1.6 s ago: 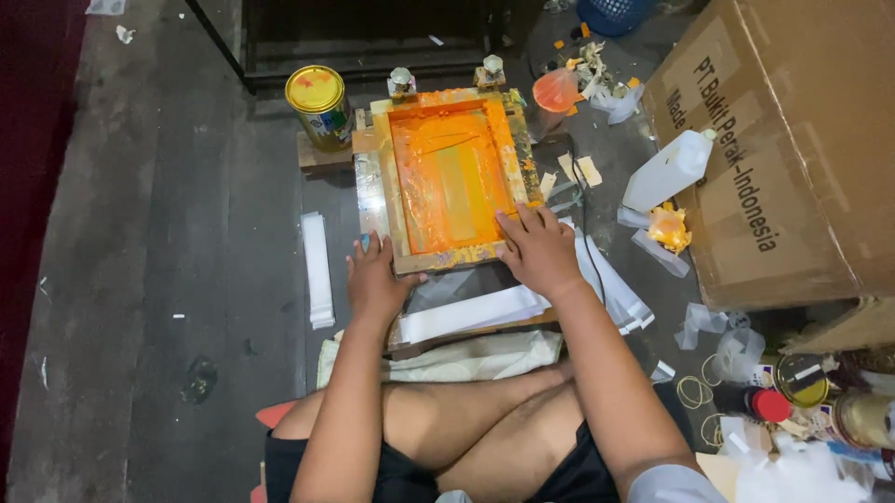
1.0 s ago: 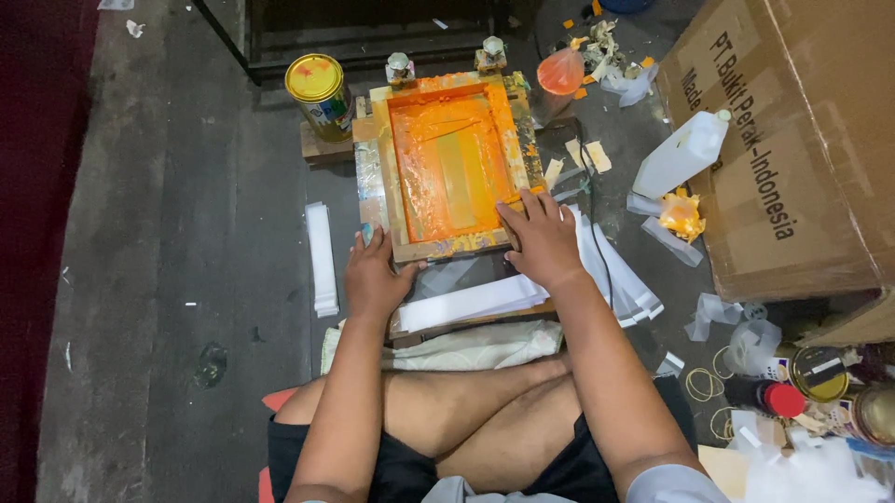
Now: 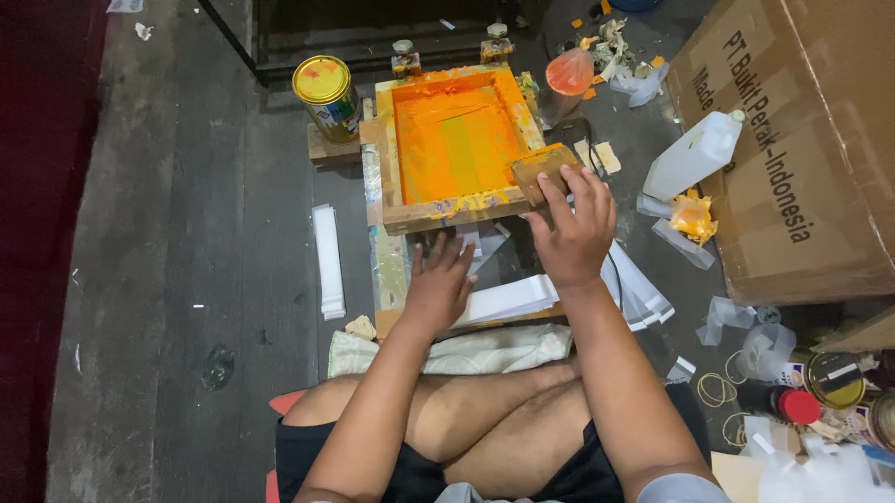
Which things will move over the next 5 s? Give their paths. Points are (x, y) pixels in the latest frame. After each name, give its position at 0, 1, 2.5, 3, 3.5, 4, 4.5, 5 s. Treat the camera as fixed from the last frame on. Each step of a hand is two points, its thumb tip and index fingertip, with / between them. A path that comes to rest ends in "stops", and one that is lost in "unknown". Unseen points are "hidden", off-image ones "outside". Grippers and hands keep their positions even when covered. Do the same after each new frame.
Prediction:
wooden screen printing frame with orange ink: (457, 145) (455, 151) (460, 170) stops
wooden squeegee: (545, 172) (541, 179) (532, 215) stops
translucent plastic strip: (468, 238) (464, 245) (451, 231) (467, 237) (476, 226) (498, 248) (516, 258) (492, 220)
left hand: (472, 279)/(471, 246) (466, 277)/(465, 272) (416, 258)/(415, 254) (457, 269)/(447, 270) (493, 309)/(484, 302) (498, 333)/(502, 325) (498, 336)/(503, 329) (424, 249)/(415, 254)
right hand: (528, 211)/(538, 176) (526, 219)/(535, 182) (487, 265)/(507, 211) (469, 252)/(471, 248) (490, 239)/(490, 233) (505, 225)/(505, 220) (535, 208)/(538, 206) (558, 205)/(563, 203)

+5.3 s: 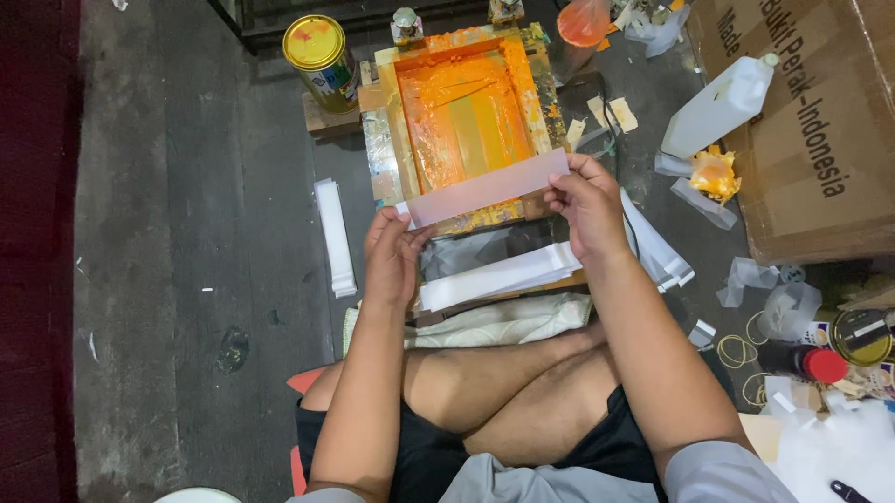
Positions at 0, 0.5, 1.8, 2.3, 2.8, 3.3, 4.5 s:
translucent plastic strip: (482, 190) (466, 183) (440, 204) (474, 211) (518, 228) (485, 212) (470, 198)
left hand: (405, 213)/(402, 218) (400, 217)/(401, 187) (371, 212)/(389, 183) (398, 217)/(421, 189) (447, 232)/(442, 195) (410, 216)/(411, 187) (398, 215)/(394, 210)
right hand: (553, 175)/(557, 162) (536, 183)/(538, 174) (515, 200)/(516, 190) (502, 209)/(498, 201) (466, 226)/(455, 193) (492, 202)/(477, 186) (537, 175)/(539, 170)

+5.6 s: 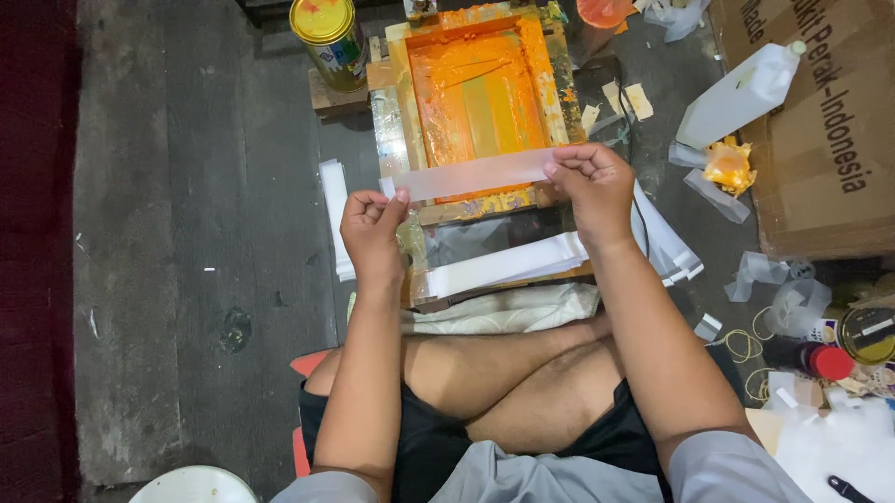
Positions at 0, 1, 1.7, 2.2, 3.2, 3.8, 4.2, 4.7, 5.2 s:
translucent plastic strip: (470, 176) (413, 229) (429, 204) (480, 181) (558, 213) (501, 195) (455, 187) (480, 182) (480, 181)
left hand: (404, 191)/(388, 198) (460, 212)/(453, 168) (412, 193)/(418, 157) (388, 191)/(400, 157) (460, 214)/(457, 176) (412, 201)/(415, 169) (365, 195)/(381, 173) (394, 192)/(399, 184) (396, 194)/(395, 187)
right hand: (546, 168)/(557, 153) (480, 218)/(482, 199) (513, 191)/(520, 175) (559, 165)/(576, 133) (473, 220)/(477, 185) (493, 198)/(500, 184) (537, 173)/(539, 163) (560, 160)/(563, 152) (563, 161)/(566, 151)

